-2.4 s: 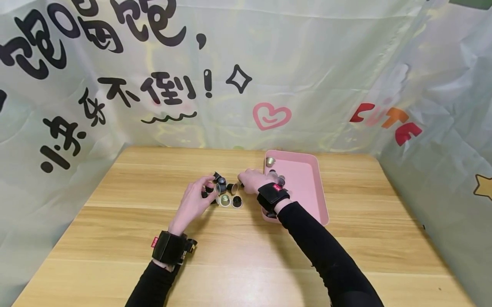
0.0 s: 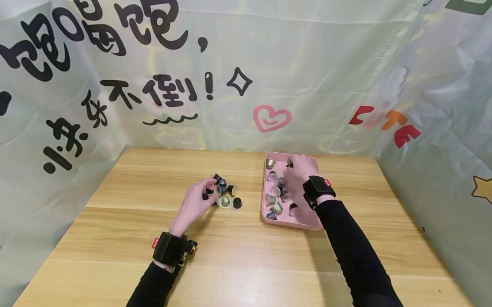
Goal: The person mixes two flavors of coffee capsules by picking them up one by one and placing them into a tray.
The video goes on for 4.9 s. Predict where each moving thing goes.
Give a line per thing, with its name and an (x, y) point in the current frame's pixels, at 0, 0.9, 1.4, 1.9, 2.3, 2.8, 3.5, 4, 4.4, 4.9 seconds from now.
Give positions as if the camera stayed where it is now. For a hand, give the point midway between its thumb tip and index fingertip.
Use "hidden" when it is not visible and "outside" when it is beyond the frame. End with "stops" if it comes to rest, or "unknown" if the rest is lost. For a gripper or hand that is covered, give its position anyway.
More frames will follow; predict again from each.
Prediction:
left hand: (220, 189) (220, 191) (232, 198) (250, 206) (252, 206) (253, 206) (256, 207) (251, 207) (247, 207) (254, 202)
right hand: (292, 167) (291, 171) (291, 179) (289, 180) (288, 180) (289, 180) (290, 180) (291, 180) (292, 179) (295, 178)

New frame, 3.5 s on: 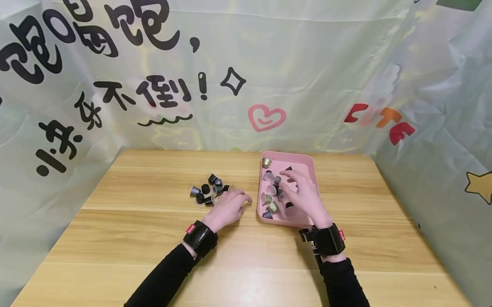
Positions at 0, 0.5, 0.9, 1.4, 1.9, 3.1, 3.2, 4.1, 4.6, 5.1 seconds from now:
pink plastic tray: (288, 188) (288, 188) (288, 188) (288, 188) (288, 188) (261, 190) stops
black coffee capsule: hidden hidden (238, 205) (239, 199) (245, 198) (247, 189) (247, 185) (256, 178) stops
left hand: (251, 206) (247, 207) (243, 206) (250, 202) (256, 195) (252, 190) (251, 188) (211, 188) (218, 195) (225, 204)
right hand: (285, 179) (286, 179) (287, 178) (289, 177) (300, 175) (294, 192) (293, 192) (293, 185) stops

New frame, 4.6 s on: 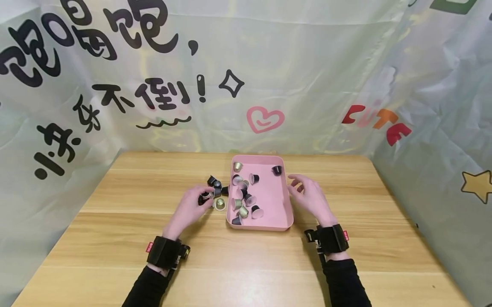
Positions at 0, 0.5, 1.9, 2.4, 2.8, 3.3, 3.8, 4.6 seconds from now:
gold-green coffee capsule: (220, 204) (220, 204) (217, 212) (216, 214) (217, 212) (218, 202) (227, 195) (245, 190)
left hand: (217, 196) (224, 205) (220, 212) (222, 216) (223, 213) (226, 203) (234, 196) (254, 191)

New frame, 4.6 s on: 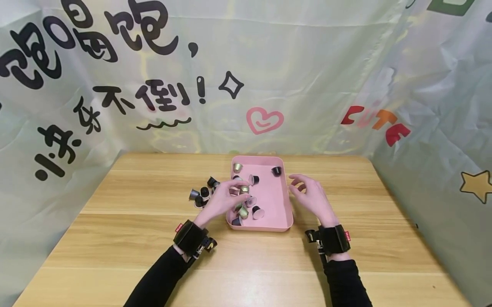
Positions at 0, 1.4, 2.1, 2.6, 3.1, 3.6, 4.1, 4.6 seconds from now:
gold-green coffee capsule: (244, 190) (279, 197) stops
left hand: (254, 192) (270, 193) (236, 187) (210, 188) (206, 190) (208, 191) unknown
right hand: (294, 182) (294, 182) (291, 182) (268, 177) (241, 179) (227, 192) (226, 194) (228, 197)

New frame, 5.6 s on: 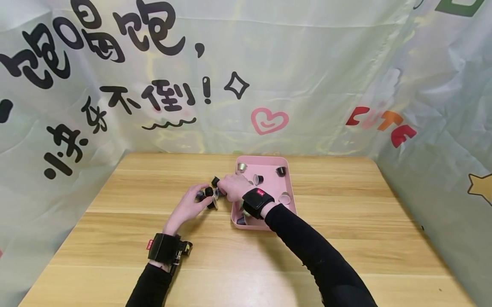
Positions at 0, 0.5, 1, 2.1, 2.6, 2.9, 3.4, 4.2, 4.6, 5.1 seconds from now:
black coffee capsule: hidden hidden (225, 191) (246, 180) (264, 182) (268, 187) (270, 191) (268, 203) stops
right hand: (232, 194) (230, 193) (228, 191) (244, 183) (263, 186) (267, 191) (271, 193) (266, 191) (265, 193) (265, 196)

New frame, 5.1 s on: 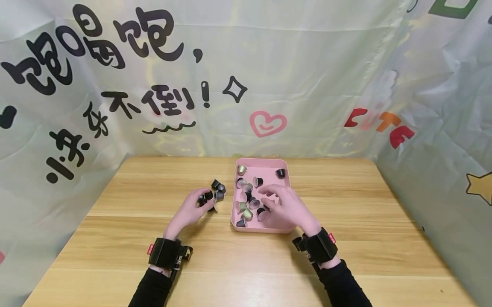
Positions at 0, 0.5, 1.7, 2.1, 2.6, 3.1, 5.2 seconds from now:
black coffee capsule: (212, 209) (212, 209) (212, 209) (212, 209) (212, 209) (212, 211) (277, 193)
left hand: (214, 196) (215, 196) (222, 200) (224, 204) (223, 209) (219, 212) unknown
right hand: (264, 197) (265, 199) (268, 198) (269, 197) (269, 198) (269, 198) (280, 190)

